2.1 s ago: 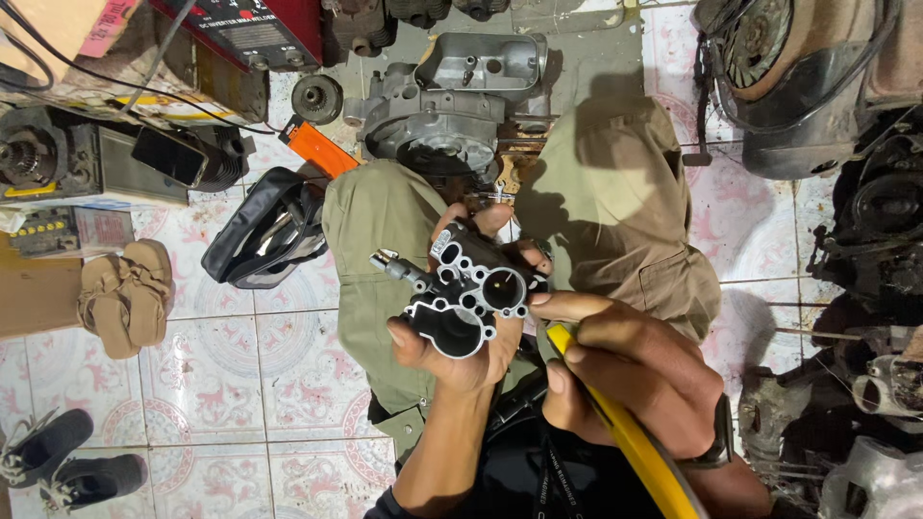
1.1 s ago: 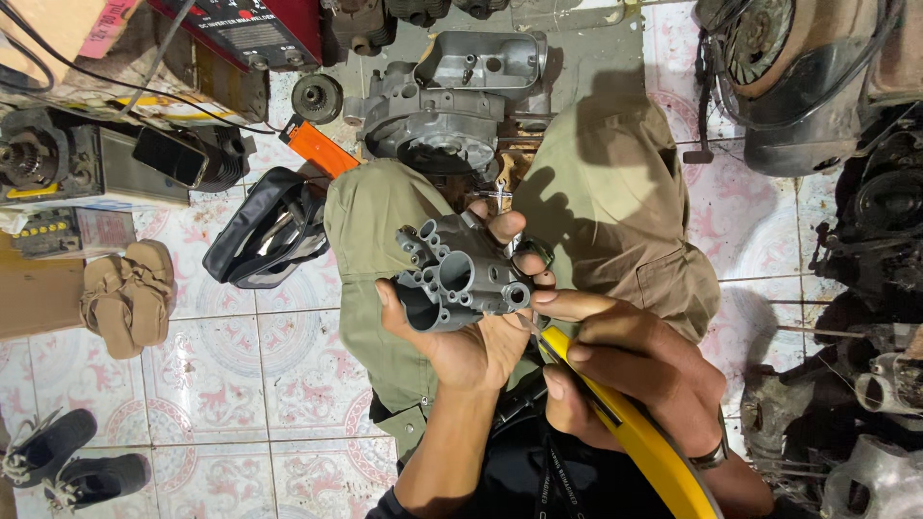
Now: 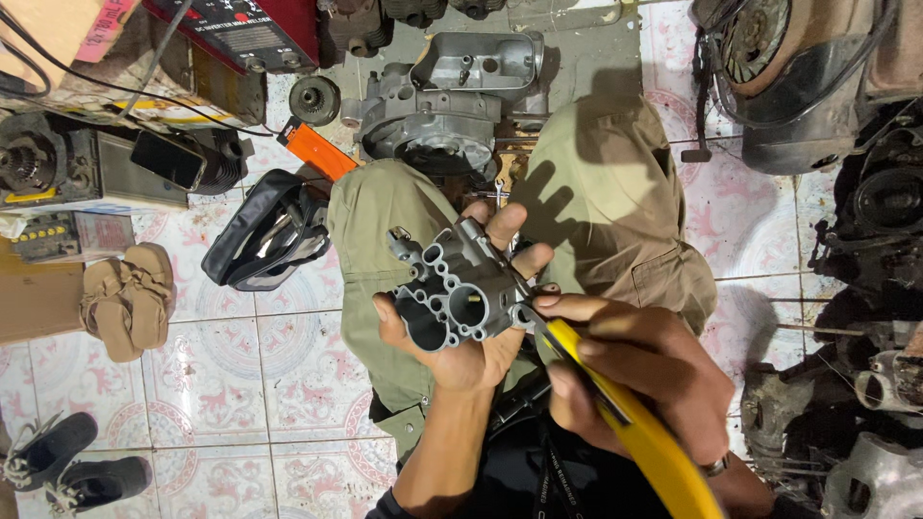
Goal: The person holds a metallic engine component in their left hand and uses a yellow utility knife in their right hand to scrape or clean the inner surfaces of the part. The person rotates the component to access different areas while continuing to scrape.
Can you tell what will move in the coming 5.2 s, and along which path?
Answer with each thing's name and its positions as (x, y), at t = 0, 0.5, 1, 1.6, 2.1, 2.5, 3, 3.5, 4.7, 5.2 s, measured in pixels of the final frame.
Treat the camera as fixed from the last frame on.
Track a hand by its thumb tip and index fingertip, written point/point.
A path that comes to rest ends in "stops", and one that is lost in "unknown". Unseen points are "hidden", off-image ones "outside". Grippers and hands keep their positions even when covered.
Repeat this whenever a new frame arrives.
yellow utility knife: (635, 421) (684, 399) (696, 386) (705, 352) (725, 339) (712, 325) (674, 337) (660, 320) (650, 326) (662, 344)
left hand: (380, 302)/(481, 210) (377, 288)/(497, 211) (380, 275)/(505, 217) (381, 273)/(509, 234) (388, 270)/(522, 238) (390, 264)/(524, 231) (401, 251)/(485, 247) (391, 247)/(490, 228) (366, 267)/(487, 224) (371, 266)/(485, 237)
right hand: (561, 375)/(590, 354) (577, 370)/(597, 333) (595, 361)/(595, 327) (613, 320)/(619, 293) (640, 292)/(666, 267) (635, 301)/(640, 275) (589, 324)/(599, 292) (578, 315)/(583, 287) (559, 336)/(565, 300) (612, 302)/(620, 266)

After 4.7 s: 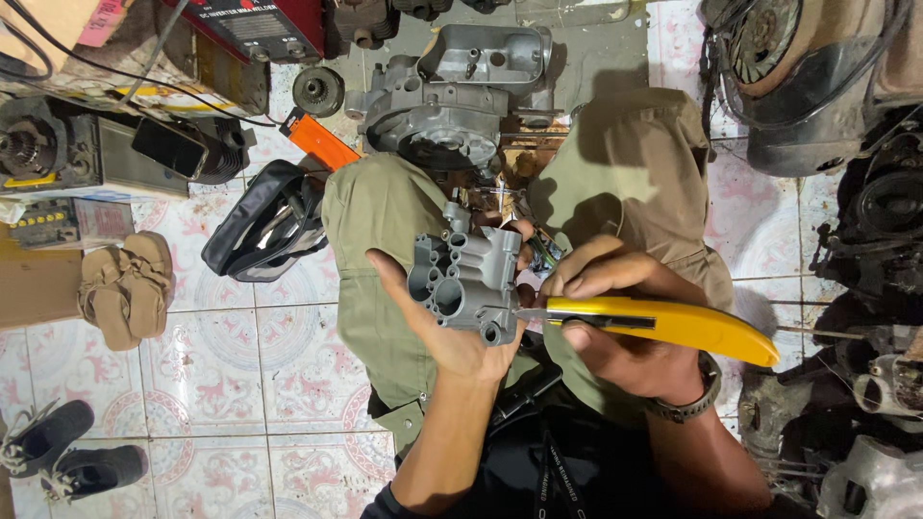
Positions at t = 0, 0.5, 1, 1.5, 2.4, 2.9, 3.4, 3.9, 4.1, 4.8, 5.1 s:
gray metal carburetor body: (466, 281) (463, 282) (459, 287) (465, 287) (476, 284) (478, 283) (480, 286) (478, 294) (476, 295) (474, 299) (472, 302)
yellow utility knife: (660, 321) (673, 340) (621, 332) (665, 343) (643, 366) (629, 365) (627, 381) (647, 401) (646, 413) (637, 433) (638, 435)
left hand: (371, 258)/(494, 217) (376, 258)/(492, 231) (366, 264)/(476, 237) (376, 259)/(486, 228) (390, 248)/(511, 251) (404, 243)/(504, 245) (405, 236)/(493, 258) (387, 247)/(472, 235) (385, 248)/(478, 242) (379, 257)/(450, 248) (377, 261)/(434, 251)
right hand: (568, 331)/(574, 295) (622, 298)/(631, 261) (554, 282)/(583, 268) (611, 299)/(626, 268) (549, 346)/(562, 311) (532, 346)/(548, 318) (525, 361)/(539, 327) (528, 365)/(547, 334) (525, 371)/(545, 334) (525, 379)/(542, 351) (525, 381)/(549, 356)

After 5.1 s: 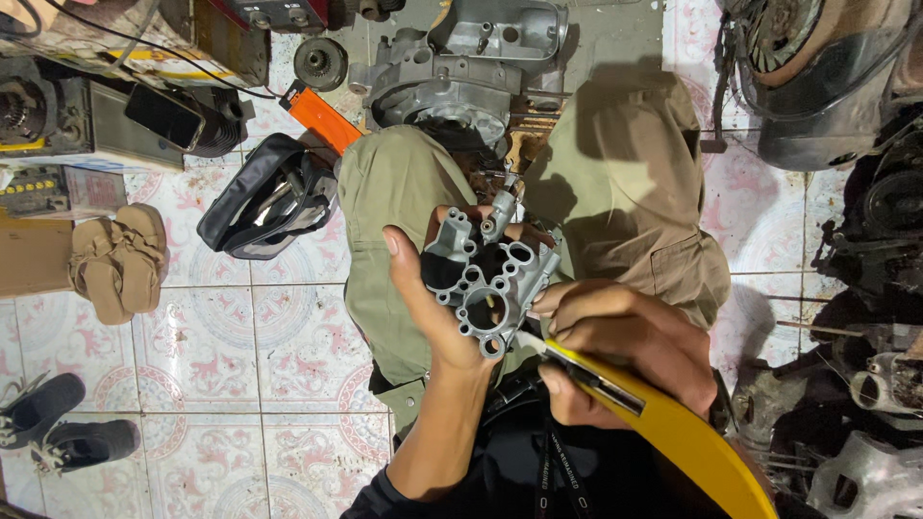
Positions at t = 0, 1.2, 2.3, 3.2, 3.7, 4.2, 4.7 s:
yellow utility knife: (666, 424) (669, 430) (664, 411) (667, 415) (661, 420) (667, 415) (675, 400)
left hand: (388, 236)/(448, 227) (383, 260)/(453, 228) (387, 244)/(476, 222) (384, 252)/(455, 223) (385, 248)/(454, 223) (392, 248)/(461, 223) (398, 228)/(466, 223)
right hand: (546, 364)/(571, 340) (551, 371)/(583, 351) (553, 364)/(578, 335) (554, 355)/(576, 336) (550, 355)/(575, 341) (547, 352)/(567, 334) (563, 340)/(586, 327)

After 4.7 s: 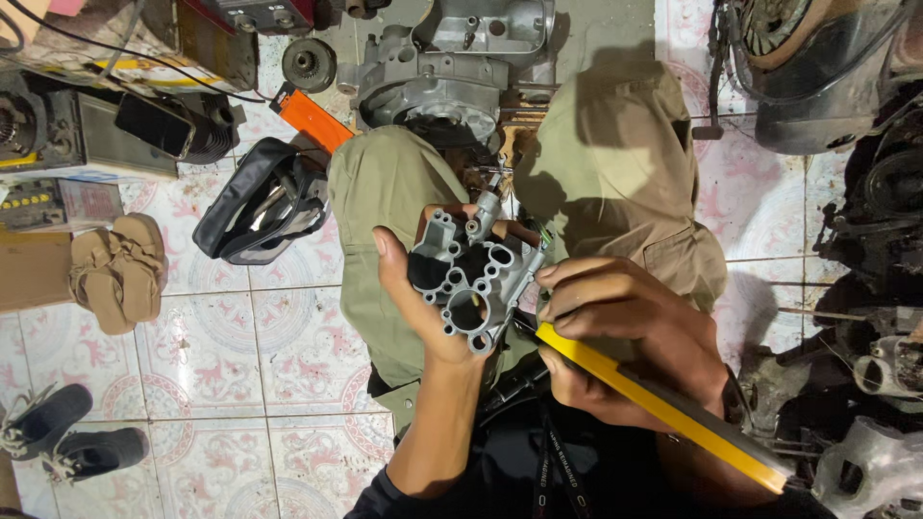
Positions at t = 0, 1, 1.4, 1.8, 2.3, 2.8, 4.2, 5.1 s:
gray metal carburetor body: (475, 277) (476, 273) (477, 272) (481, 271) (486, 271) stops
yellow utility knife: (658, 404) (652, 395) (653, 396) (656, 387) (652, 395) (655, 398) (659, 374) (685, 358)
left hand: (379, 234)/(447, 226) (382, 225)/(475, 223) (388, 225)/(475, 218) (398, 220)/(490, 216) (401, 215)/(493, 214) (404, 220)/(497, 216) (420, 209)/(512, 214) (418, 211)/(510, 207)
right hand: (545, 344)/(567, 331) (533, 349)/(545, 325) (531, 350)/(548, 327) (537, 340)/(554, 326) (533, 345)/(538, 335) (536, 352)/(542, 335) (547, 365)/(566, 340) (557, 350)/(577, 327)

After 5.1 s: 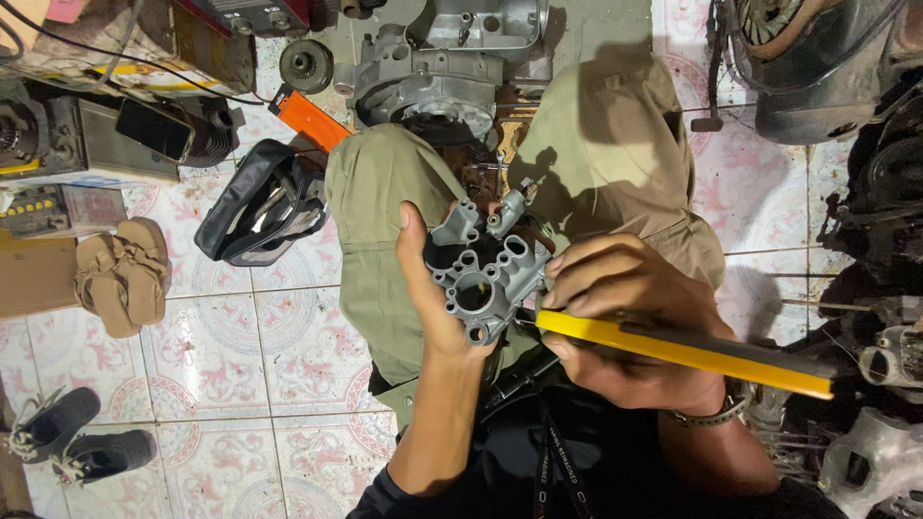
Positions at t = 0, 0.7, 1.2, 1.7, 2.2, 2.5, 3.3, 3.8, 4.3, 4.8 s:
yellow utility knife: (678, 350) (667, 339) (667, 330) (673, 335) (671, 340) (669, 337) (684, 302) (657, 356) (648, 360) (647, 364)
left hand: (410, 208)/(503, 203) (409, 205)/(501, 207) (417, 202)/(505, 196) (424, 200)/(511, 197) (425, 201)/(507, 205) (429, 201)/(507, 206) (430, 199)/(510, 207) (420, 201)/(500, 203) stops
right hand: (550, 344)/(569, 320) (544, 333)/(559, 307) (549, 331)/(560, 306) (551, 335)/(566, 310) (559, 341)/(561, 311) (551, 339)/(560, 310) (571, 352)/(577, 308) (536, 350)/(549, 320) (532, 350)/(538, 322) (536, 354)/(530, 329)

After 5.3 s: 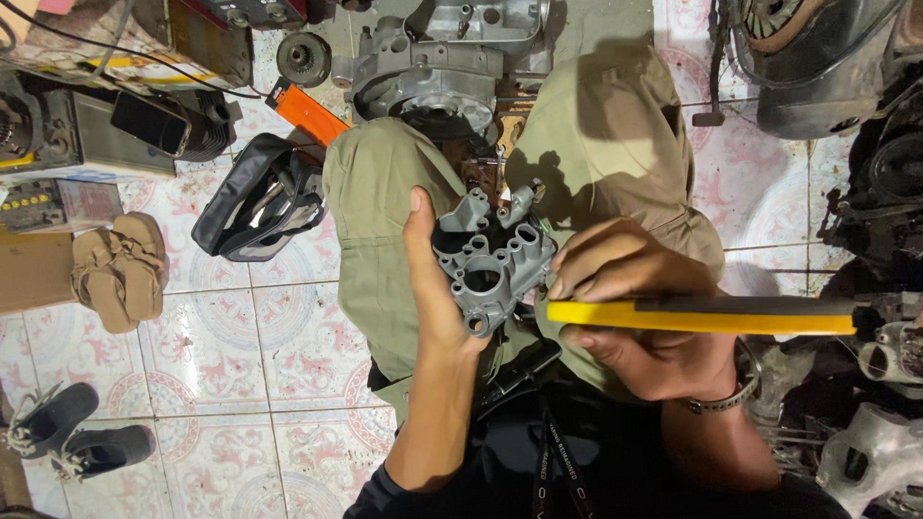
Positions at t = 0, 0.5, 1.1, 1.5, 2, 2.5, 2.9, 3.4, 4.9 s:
gray metal carburetor body: (490, 261) (490, 261) (488, 264) (492, 268) (490, 268) (485, 272) (480, 276) stops
yellow utility knife: (697, 316) (673, 336) (672, 341) (662, 371) (659, 382) (665, 399) (650, 412) (652, 419) (645, 419)
left hand: (421, 191)/(513, 199) (421, 192)/(508, 196) (416, 199)/(511, 200) (412, 207)/(505, 205) (402, 214)/(495, 210) (395, 223)/(485, 214) (386, 232)/(476, 216) (384, 232)/(459, 227) (388, 231)/(461, 226)
right hand: (573, 336)/(574, 304) (552, 331)/(563, 305) (541, 351)/(556, 316) (536, 344)/(557, 331) (532, 349)/(558, 328) (534, 363)/(563, 328) (519, 367)/(551, 337) (529, 373)/(556, 344) (524, 378)/(546, 347)

